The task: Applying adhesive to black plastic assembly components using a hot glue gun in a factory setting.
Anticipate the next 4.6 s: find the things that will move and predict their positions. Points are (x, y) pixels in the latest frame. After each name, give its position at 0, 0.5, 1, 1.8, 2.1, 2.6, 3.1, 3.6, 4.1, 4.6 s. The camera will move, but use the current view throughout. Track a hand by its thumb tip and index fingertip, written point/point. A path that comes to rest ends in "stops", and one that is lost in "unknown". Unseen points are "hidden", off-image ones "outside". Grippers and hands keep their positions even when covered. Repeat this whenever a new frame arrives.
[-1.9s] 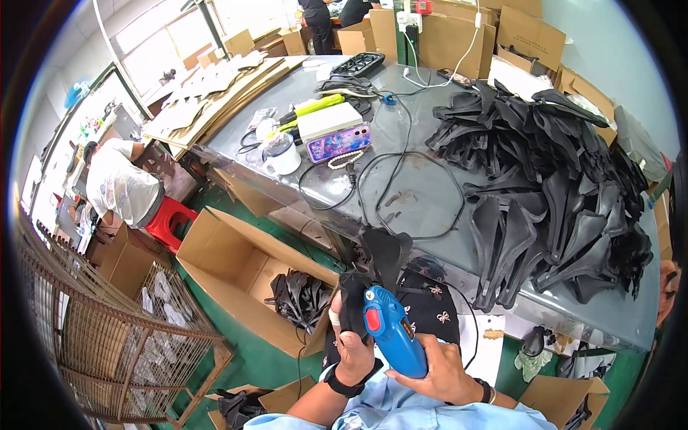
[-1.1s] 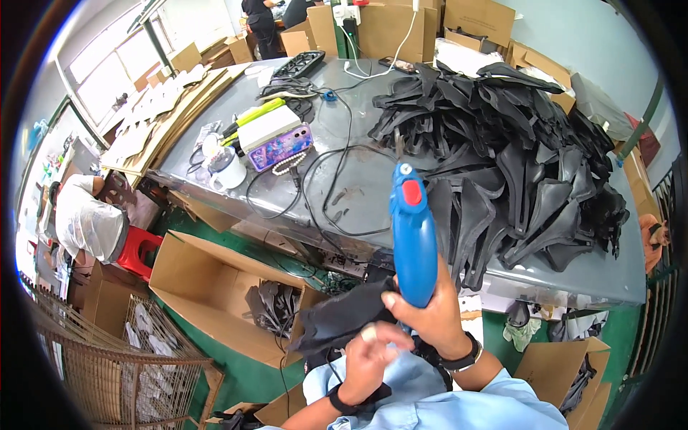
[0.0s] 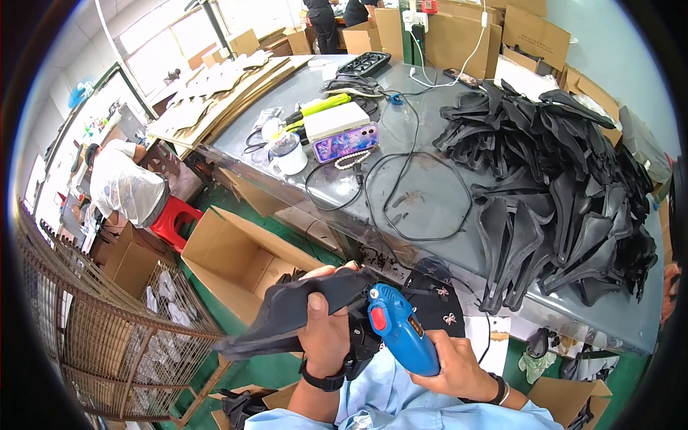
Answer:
blue electric hand tool: (402, 330) (403, 328) (397, 332) (395, 336) (390, 337) (407, 311) (398, 335) (402, 337) (413, 341) (400, 348)
black V-shaped plastic piece: (296, 312) (281, 305) (280, 307) (302, 265) (313, 291) (330, 312) (303, 328) (307, 336) (262, 319) (261, 310)
left hand: (309, 297)/(316, 270) (335, 284)/(337, 267) (331, 288)/(323, 265) (359, 307)/(366, 285) (379, 314)/(377, 292) (397, 347)/(395, 321) (306, 290)/(301, 269) (335, 302)/(332, 279) (337, 312)/(348, 294) (356, 326)/(366, 304)
right hand: (407, 373)/(423, 337) (417, 366)/(427, 333) (408, 369)/(420, 337) (412, 373)/(418, 340) (399, 383)/(404, 345) (405, 352)/(424, 315) (404, 377)/(419, 340) (409, 379)/(421, 343) (431, 376)/(433, 341) (426, 379)/(425, 349)

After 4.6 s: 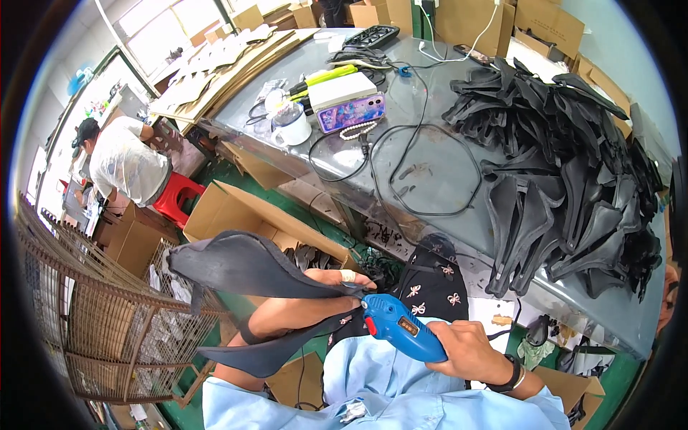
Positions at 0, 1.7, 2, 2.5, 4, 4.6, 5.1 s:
blue electric hand tool: (402, 328) (400, 308) (397, 316) (416, 274) (416, 306) (404, 310) (419, 308)
black V-shaped plastic piece: (258, 285) (330, 297) (337, 286) (372, 327) (295, 258) (315, 249) (310, 270)
left hand: (357, 303)/(368, 280) (338, 271)/(327, 247) (357, 283)/(357, 257) (396, 332)/(404, 293) (314, 271)/(324, 247) (335, 268)/(336, 255) (370, 257)/(377, 259)
right hand: (427, 361)/(428, 329) (414, 346)/(422, 315) (413, 352)/(420, 320) (406, 327)/(426, 287) (426, 342)/(437, 312) (420, 345)/(427, 315) (425, 346)/(439, 318)

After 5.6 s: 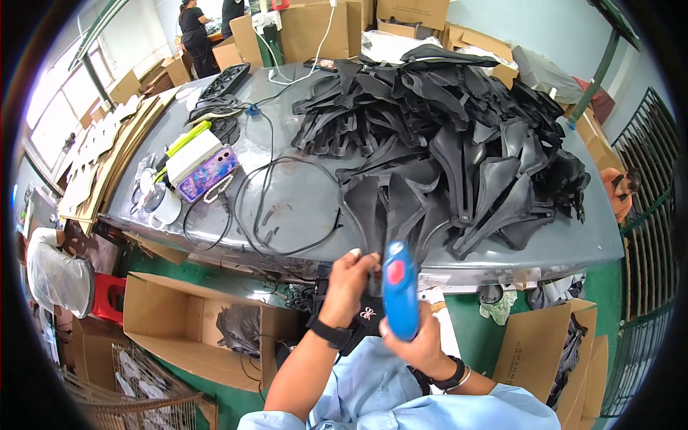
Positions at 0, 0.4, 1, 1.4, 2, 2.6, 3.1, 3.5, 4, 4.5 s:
blue electric hand tool: (400, 290) (400, 243) (403, 235) (343, 303) (307, 354) (310, 279) (310, 279) (303, 344) (303, 347) (309, 347)
black V-shaped plastic piece: (382, 212) (355, 219) (336, 278) (252, 322) (239, 315) (282, 354) (232, 356) (178, 366) (176, 369) (165, 363)
left hand: (376, 258)/(372, 260) (321, 245)/(337, 246) (329, 340)/(336, 323) (223, 345)/(265, 306) (250, 382)/(263, 318) (268, 361)/(283, 335) (246, 342)/(271, 306) (192, 359)/(193, 314) (197, 346)/(203, 314) (207, 332)/(205, 313)
right hand: (381, 329)/(399, 306) (385, 278)/(405, 262) (373, 291)/(398, 257) (337, 356)/(357, 314) (320, 399)/(331, 354) (308, 343)/(327, 296) (301, 350)/(319, 299) (315, 391)/(325, 345) (319, 391)/(327, 347) (327, 381)/(331, 345)

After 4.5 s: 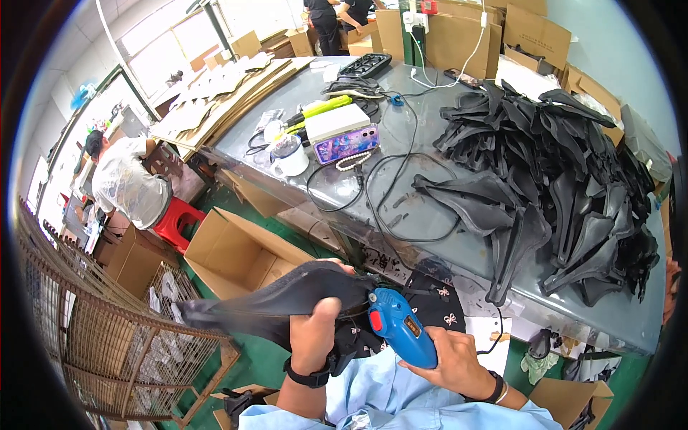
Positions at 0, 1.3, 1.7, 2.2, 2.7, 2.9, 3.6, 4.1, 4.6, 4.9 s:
blue electric hand tool: (402, 329) (392, 335) (390, 334) (384, 334) (404, 321) (404, 318) (406, 326) (403, 336) (388, 343) (396, 332)
black V-shaped plastic piece: (285, 301) (315, 278) (331, 295) (330, 305) (303, 319) (304, 319) (273, 317) (257, 295) (278, 297) (298, 283)
left hand: (332, 285)/(333, 266) (368, 308)/(372, 285) (385, 314)/(386, 296) (328, 287)/(355, 269) (314, 273)/(309, 252) (330, 276)/(324, 253) (348, 298)/(355, 280) (346, 308)/(355, 290) (365, 319)/(375, 303) (321, 280)/(312, 252)
right hand: (403, 365)/(424, 333) (394, 377)/(412, 339) (390, 384)/(407, 340) (390, 375)/(406, 337) (403, 361)/(424, 327) (405, 358)/(423, 326) (408, 366)/(425, 331) (426, 365)/(428, 337) (409, 370)/(415, 342) (404, 365)/(419, 336)

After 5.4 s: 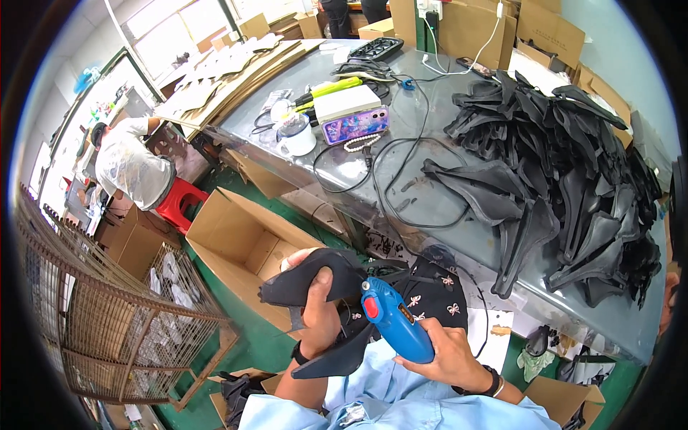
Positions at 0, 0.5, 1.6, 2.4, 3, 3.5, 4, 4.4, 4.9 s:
blue electric hand tool: (396, 321) (393, 315) (435, 266) (408, 305) (415, 315) (421, 308) (424, 308) (458, 299) (512, 240)
black V-shaped plastic piece: (323, 296) (329, 300) (368, 340) (325, 284) (302, 270) (327, 247) (306, 280) stops
black V-shaped plastic piece: (487, 190) (487, 190) (487, 190) (487, 190) (487, 190) (487, 190) (487, 190) (487, 190) (452, 248)
left hand: (325, 274)/(308, 250) (344, 282)/(330, 259) (391, 326)/(404, 309) (321, 289)/(331, 264) (323, 279)/(331, 259) (317, 257)/(323, 253) (326, 258)/(330, 259) (476, 200)/(470, 210) (456, 274)/(457, 278)
right hand: (396, 361)/(415, 326) (398, 354)/(415, 320) (417, 316)/(437, 284) (399, 348)/(428, 316) (418, 346)/(437, 319) (419, 344)/(440, 316) (419, 341)/(442, 317) (436, 330)/(465, 310) (477, 269)/(500, 261)

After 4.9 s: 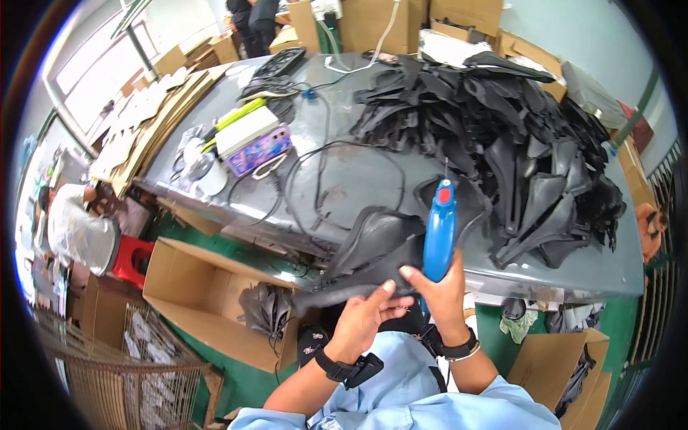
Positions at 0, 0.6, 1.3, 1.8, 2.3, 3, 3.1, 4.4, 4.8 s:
blue electric hand tool: (440, 231) (439, 231) (406, 251) (335, 335) (332, 334) (392, 240) (387, 243) (346, 333) (344, 333)
black V-shaped plastic piece: (371, 258) (360, 277) (324, 307) (271, 291) (278, 293) (319, 319) (312, 324) (207, 339) (209, 341)
left hand: (386, 280)/(390, 283) (301, 304)/(306, 305) (280, 300)/(315, 291) (259, 348)/(278, 296) (278, 361)/(279, 301) (352, 358)/(357, 341) (342, 351)/(352, 331) (222, 322)/(240, 298) (253, 314)/(253, 293)
right hand: (407, 270)/(433, 254) (413, 278)/(435, 243) (386, 311)/(402, 268) (340, 377)/(357, 338) (337, 377)/(354, 338) (363, 299)/(389, 274) (358, 304)/(383, 276) (365, 364)/(366, 333) (368, 366)/(365, 332)

